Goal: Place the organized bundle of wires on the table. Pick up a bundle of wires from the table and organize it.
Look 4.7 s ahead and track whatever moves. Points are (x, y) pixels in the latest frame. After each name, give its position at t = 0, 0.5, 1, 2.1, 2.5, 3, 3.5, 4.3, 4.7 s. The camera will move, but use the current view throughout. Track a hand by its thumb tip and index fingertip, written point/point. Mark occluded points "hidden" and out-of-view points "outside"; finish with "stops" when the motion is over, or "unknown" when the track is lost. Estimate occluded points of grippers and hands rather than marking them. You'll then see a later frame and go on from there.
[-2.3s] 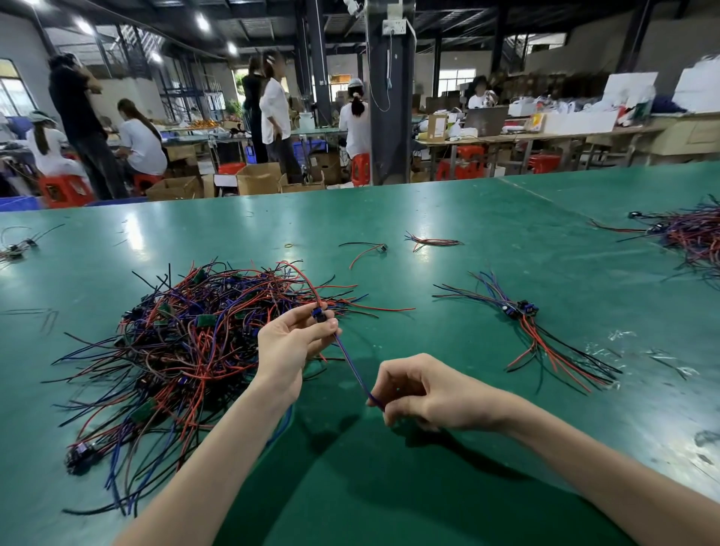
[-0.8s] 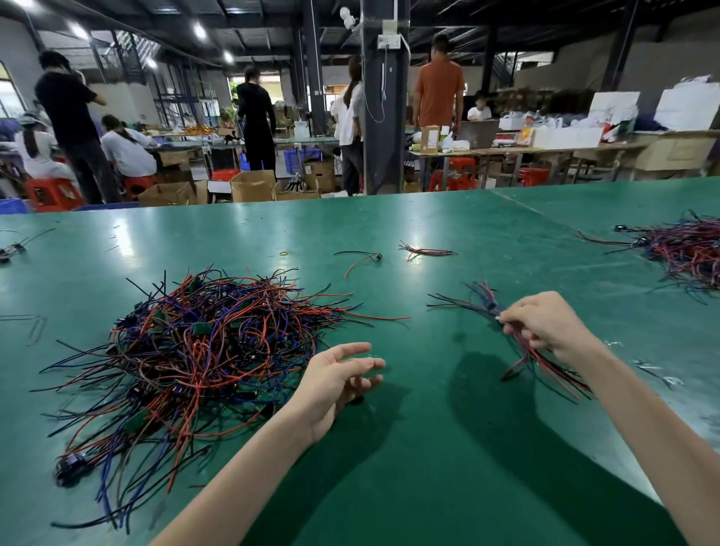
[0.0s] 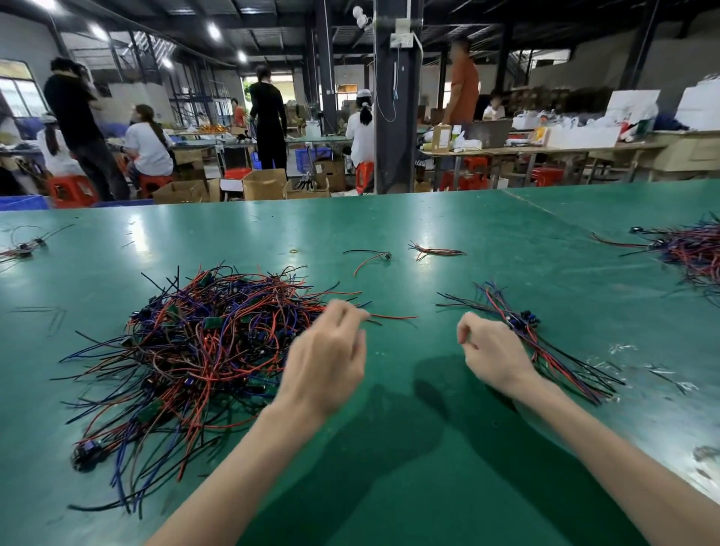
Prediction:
small circuit module with red, black and blue wires: hidden hidden hidden (334, 260) (399, 348) (406, 357) (405, 363) (411, 381) (402, 390)
left hand: (363, 332)/(366, 317) (168, 277)/(158, 257) (193, 282)/(195, 289) (328, 256)/(330, 266) (403, 348)/(403, 357) (409, 366)/(403, 350) (408, 378)/(399, 350) (419, 384)/(409, 379) (413, 368)/(410, 377)
right hand: (477, 344)/(462, 341) (455, 354)/(441, 355) (440, 349)/(432, 353) (424, 352)/(416, 354) (404, 352)/(395, 342) (407, 366)/(405, 351) (413, 341)/(401, 348) (434, 327)/(433, 328) (427, 327)/(424, 329)

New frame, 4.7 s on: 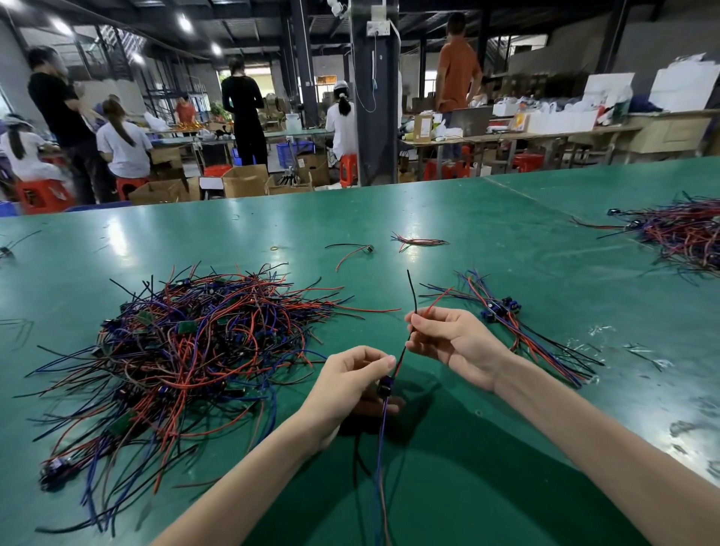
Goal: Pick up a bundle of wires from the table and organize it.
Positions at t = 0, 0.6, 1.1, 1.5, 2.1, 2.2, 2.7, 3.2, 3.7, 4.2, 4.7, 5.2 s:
small circuit module with red, black and blue wires: (386, 385) (387, 393) (371, 386) (379, 381) (373, 380) (378, 380) (388, 393) (375, 387) (388, 399) (383, 400) (388, 404) (388, 406)
left hand: (396, 362)/(393, 371) (403, 377)/(404, 380) (386, 366)/(385, 373) (393, 362)/(393, 369) (388, 358)/(390, 365) (391, 359)/(395, 365) (399, 372)/(403, 379) (390, 367)/(394, 372) (405, 376)/(410, 381) (400, 381)/(414, 365) (406, 379)/(416, 354) (405, 382)/(417, 359)
right hand: (410, 320)/(406, 322) (403, 326)/(404, 327) (414, 320)/(411, 320) (417, 315)/(429, 318) (425, 296)/(420, 309) (426, 302)/(423, 311) (415, 309)/(427, 318) (423, 293)/(426, 304) (417, 305)/(426, 316) (424, 303)/(439, 306) (405, 330)/(416, 334) (405, 319)/(418, 326)

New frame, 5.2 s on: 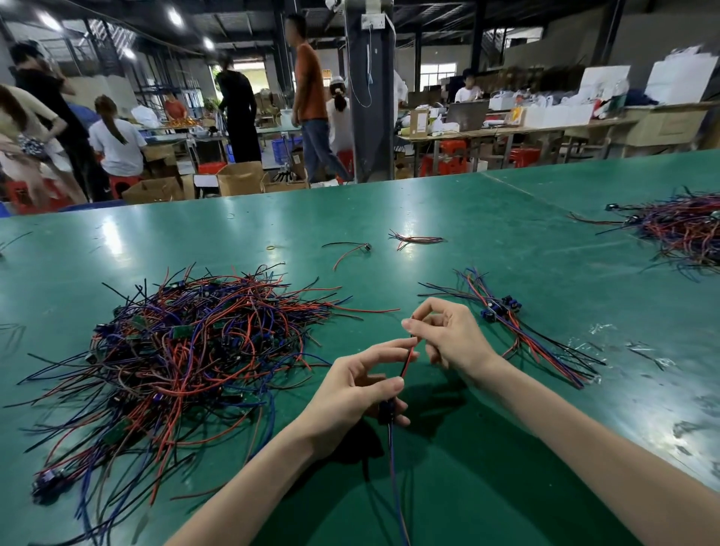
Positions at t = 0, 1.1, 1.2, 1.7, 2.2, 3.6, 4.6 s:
small circuit module with red, black and blue wires: (387, 410) (381, 405) (380, 406) (381, 408) (391, 392) (365, 355) (362, 344)
left hand: (404, 386)/(416, 362) (398, 367)/(402, 377) (399, 366)/(401, 376) (402, 374)/(406, 381) (403, 377)/(413, 379) (364, 342)/(370, 335) (372, 361)/(367, 328)
right hand: (403, 320)/(416, 327) (406, 305)/(420, 315) (406, 304)/(419, 316) (414, 304)/(427, 314) (437, 281)/(448, 292) (363, 364)/(372, 382) (370, 375)/(368, 385)

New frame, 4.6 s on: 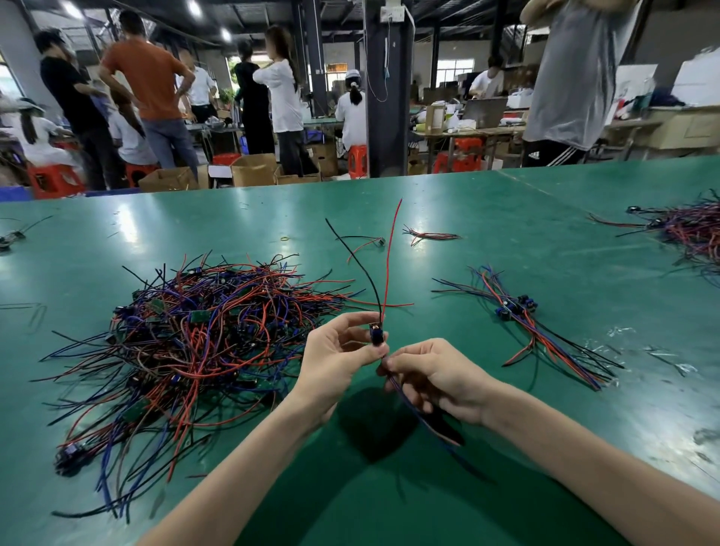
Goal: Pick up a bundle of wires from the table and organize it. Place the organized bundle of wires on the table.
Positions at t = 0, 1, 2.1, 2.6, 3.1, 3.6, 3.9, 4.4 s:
small circuit module with red, black and blue wires: (377, 335) (350, 313) (321, 306) (327, 312) (327, 312) (364, 328) (384, 321) (520, 307)
left hand: (387, 352)/(383, 320) (362, 326)/(353, 305) (330, 319)/(324, 301) (337, 323)/(332, 307) (339, 323)/(331, 307) (375, 342)/(370, 326) (388, 347)/(384, 323) (378, 346)/(387, 330)
right hand: (384, 367)/(382, 376) (381, 380)/(378, 390) (376, 399)/(358, 393) (373, 389)/(353, 384) (395, 418)/(375, 422) (383, 366)/(373, 380) (392, 348)/(397, 357) (528, 333)/(527, 336)

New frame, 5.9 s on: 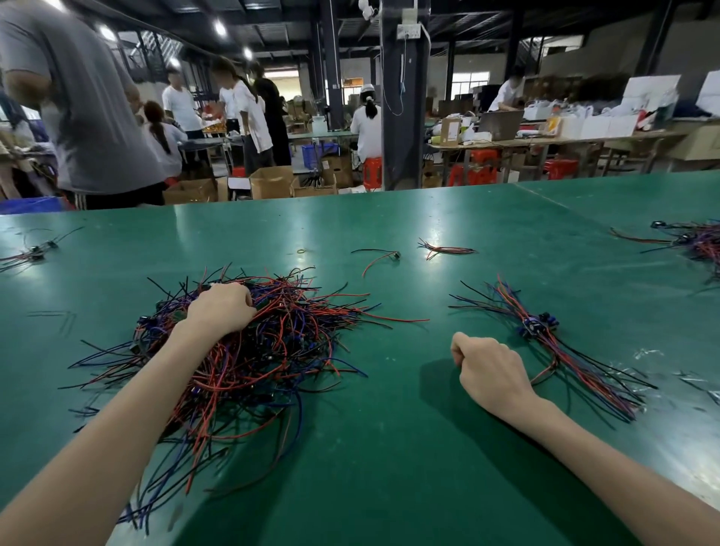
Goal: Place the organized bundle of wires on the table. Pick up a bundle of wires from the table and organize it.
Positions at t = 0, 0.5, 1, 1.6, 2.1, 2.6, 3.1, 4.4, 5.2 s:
small circuit module with red, black and blue wires: hidden hidden (329, 271) (382, 344) (384, 345) (374, 346) (401, 365) (407, 397) (408, 400)
left hand: (252, 308)/(247, 311) (258, 291)/(255, 282) (324, 260)/(327, 256) (381, 331)/(377, 324) (379, 336)/(377, 324) (370, 335)/(366, 324) (400, 352)/(406, 355) (413, 380)/(414, 380) (417, 385)/(415, 387)
right hand: (478, 362)/(461, 356) (475, 361)/(460, 359) (458, 355)/(445, 354) (438, 325)/(444, 345) (404, 361)/(405, 340) (382, 383)/(379, 380) (409, 350)/(408, 358) (419, 343)/(420, 346) (442, 324)/(444, 331)

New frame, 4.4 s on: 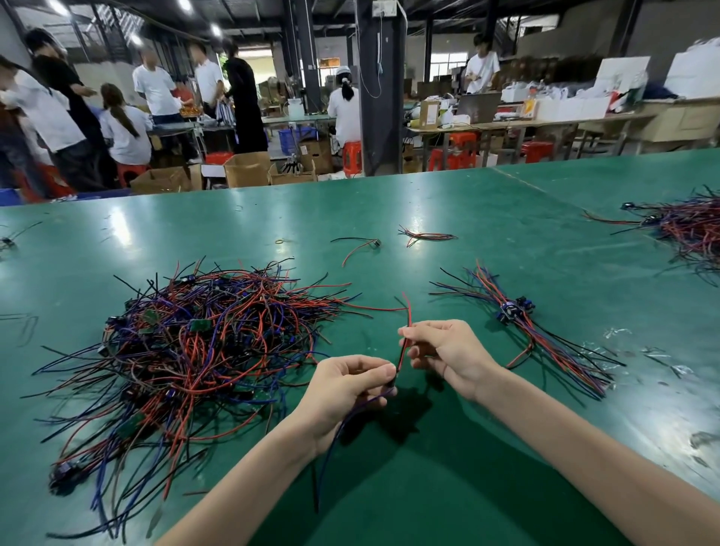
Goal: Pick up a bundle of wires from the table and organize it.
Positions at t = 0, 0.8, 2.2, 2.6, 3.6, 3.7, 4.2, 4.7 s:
small circuit module with red, black and blue wires: (389, 388) (390, 392) (390, 391) (390, 395) (390, 394) (391, 395) (390, 398) (393, 403)
left hand: (394, 372)/(395, 372) (398, 377)/(396, 379) (409, 373)/(405, 381) (407, 381)/(403, 387) (406, 376)/(406, 382) (407, 374)/(407, 381) (408, 380)/(407, 386) (410, 382)/(408, 391)
right hand: (400, 334)/(400, 337) (422, 314)/(424, 321) (432, 299)/(430, 307) (437, 308)/(431, 314) (433, 308)/(436, 309) (434, 309)/(435, 310) (432, 310)/(429, 312) (433, 301)/(427, 311)

